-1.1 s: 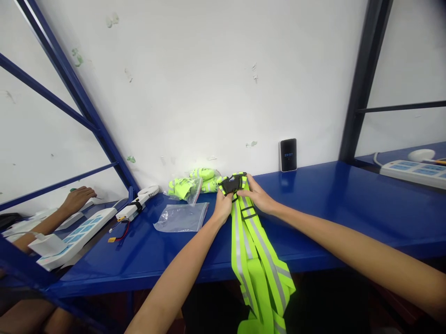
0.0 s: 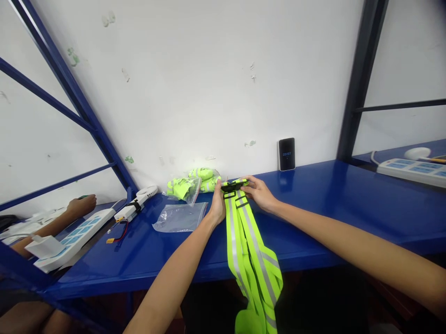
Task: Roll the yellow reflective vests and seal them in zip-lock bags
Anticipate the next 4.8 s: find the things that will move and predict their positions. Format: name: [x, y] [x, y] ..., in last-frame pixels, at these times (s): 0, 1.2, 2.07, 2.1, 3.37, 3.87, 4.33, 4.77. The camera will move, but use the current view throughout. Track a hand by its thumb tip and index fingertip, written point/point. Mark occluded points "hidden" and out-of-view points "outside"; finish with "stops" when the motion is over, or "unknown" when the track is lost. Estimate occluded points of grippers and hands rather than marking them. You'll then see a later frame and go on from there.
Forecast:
yellow reflective vest: [251, 252] [260, 255] [235, 227] [235, 226] [239, 203] [244, 191] [239, 187] [238, 198]
left hand: [224, 180]/[238, 185] [233, 186]/[235, 183] [235, 190]/[229, 179] [234, 188]/[231, 179] [235, 190]/[226, 180] [238, 191]/[233, 181] [240, 195]/[230, 174] [235, 197]/[234, 183]
right hand: [240, 189]/[239, 183] [246, 188]/[239, 185] [242, 192]/[238, 181] [242, 193]/[238, 182] [241, 191]/[239, 175] [253, 183]/[244, 174] [253, 190]/[243, 186] [243, 206]/[235, 195]

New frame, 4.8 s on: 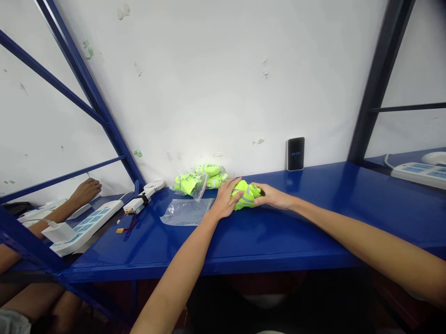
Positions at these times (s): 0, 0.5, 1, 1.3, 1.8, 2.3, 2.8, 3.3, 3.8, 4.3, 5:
yellow reflective vest: [246, 195] [242, 202] [244, 196] [247, 194] [240, 199] [238, 198] [237, 205] [238, 210] [238, 215] [239, 203] [241, 198]
clear zip-lock bag: [187, 212] [187, 212] [187, 212] [186, 212] [198, 208] [201, 210] [203, 202] [206, 203] [210, 205] [218, 200] [231, 200]
left hand: [243, 194]/[243, 180] [236, 183]/[248, 186] [230, 179]/[236, 178] [214, 196]/[207, 205] [219, 199]/[219, 207] [224, 198]/[230, 201] [223, 192]/[227, 196] [224, 188]/[232, 189] [230, 193]/[235, 199] [229, 195]/[232, 193] [243, 211]/[240, 186]
right hand: [251, 203]/[243, 192] [251, 213]/[237, 185] [249, 205]/[242, 190] [247, 200]/[240, 180] [246, 206]/[239, 198] [248, 206]/[241, 199] [247, 210]/[239, 205] [244, 216]/[239, 213] [245, 220]/[238, 215] [243, 208]/[241, 201] [242, 199]/[244, 192]

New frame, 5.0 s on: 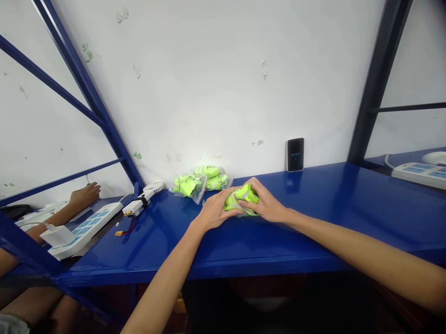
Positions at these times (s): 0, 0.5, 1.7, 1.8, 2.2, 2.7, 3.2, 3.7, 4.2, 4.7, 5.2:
yellow reflective vest: [241, 199] [242, 200] [235, 210] [235, 209] [222, 204] [226, 211] [227, 213] [225, 216] [228, 216] stops
clear zip-lock bag: [230, 202] [234, 203] [226, 207] [228, 205] [229, 200] [233, 207] [236, 210] [231, 213] [234, 211] stops
left hand: [242, 213]/[239, 187] [252, 223]/[245, 189] [243, 212]/[244, 197] [240, 210]/[246, 196] [250, 206]/[247, 182] [250, 185]/[250, 190] [243, 181]/[245, 185] [238, 181]/[237, 193] [237, 183]/[236, 188] [235, 183]/[233, 190] [235, 182]/[233, 190]
right hand: [241, 201]/[244, 194] [241, 192]/[242, 189] [243, 208]/[237, 210] [240, 208]/[241, 216] [251, 184]/[246, 198] [245, 202]/[247, 214] [251, 215]/[258, 218] [250, 208]/[249, 210] [248, 197]/[247, 197] [246, 199]/[246, 202] [247, 199]/[247, 203]

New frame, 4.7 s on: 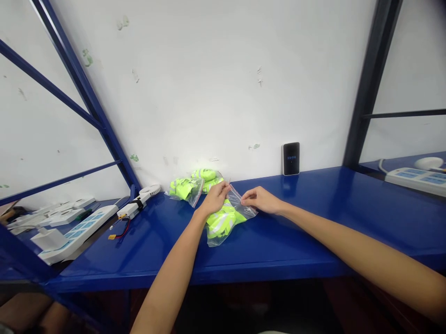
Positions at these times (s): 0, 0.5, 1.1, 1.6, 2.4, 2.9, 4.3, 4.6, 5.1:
left hand: [231, 186]/[229, 194] [231, 186]/[228, 193] [235, 187]/[233, 194] [239, 192]/[238, 199] [239, 196]/[239, 200] [238, 195]/[238, 202] [228, 186]/[229, 194] [228, 186]/[230, 194] [236, 189]/[236, 198]
right hand: [241, 203]/[241, 205] [242, 203]/[242, 207] [240, 199]/[241, 203] [239, 199]/[240, 202] [239, 199]/[239, 202] [238, 199]/[239, 203] [240, 197]/[241, 203] [240, 198]/[240, 202] [237, 194]/[245, 204]

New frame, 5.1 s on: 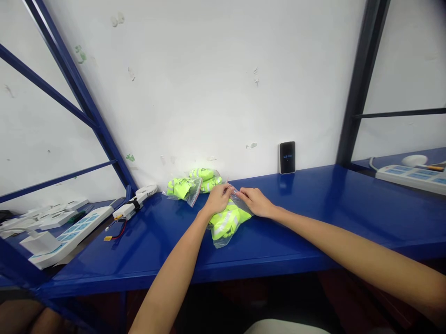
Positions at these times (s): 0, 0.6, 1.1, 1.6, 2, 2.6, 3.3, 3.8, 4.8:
yellow reflective vest: [228, 221] [228, 221] [227, 219] [226, 218] [222, 206] [215, 204] [228, 197] [232, 195] [234, 195]
clear zip-lock bag: [230, 218] [230, 218] [231, 215] [229, 213] [228, 198] [227, 197] [234, 194] [238, 194] [240, 193]
left hand: [234, 188]/[235, 196] [235, 189]/[233, 199] [233, 190]/[232, 199] [234, 188]/[234, 196] [236, 178]/[237, 181] [235, 197]/[232, 203] [217, 193]/[209, 206] [220, 189]/[214, 199] [218, 187]/[214, 198]
right hand: [236, 193]/[244, 202] [241, 195]/[245, 203] [244, 195]/[243, 202] [241, 201]/[242, 204] [237, 197]/[239, 200] [237, 197]/[238, 202] [240, 194]/[249, 197] [240, 199]/[237, 191] [241, 196]/[240, 195]

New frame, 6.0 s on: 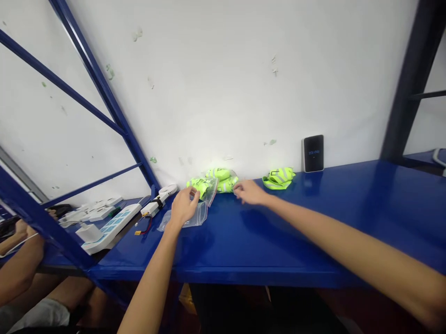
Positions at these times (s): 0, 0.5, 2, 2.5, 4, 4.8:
zip-lock bag with rolled yellow vest: [201, 188] [206, 189] [248, 207] [248, 202] [239, 198] [242, 199]
left hand: [197, 191]/[196, 193] [191, 185]/[193, 185] [202, 196]/[198, 202] [228, 188]/[233, 184] [250, 198]/[249, 204] [224, 191]/[221, 195]
right hand: [233, 191]/[233, 191] [217, 190]/[220, 193] [266, 197]/[267, 198] [263, 189]/[265, 191] [254, 198]/[255, 202] [255, 201]/[261, 198]

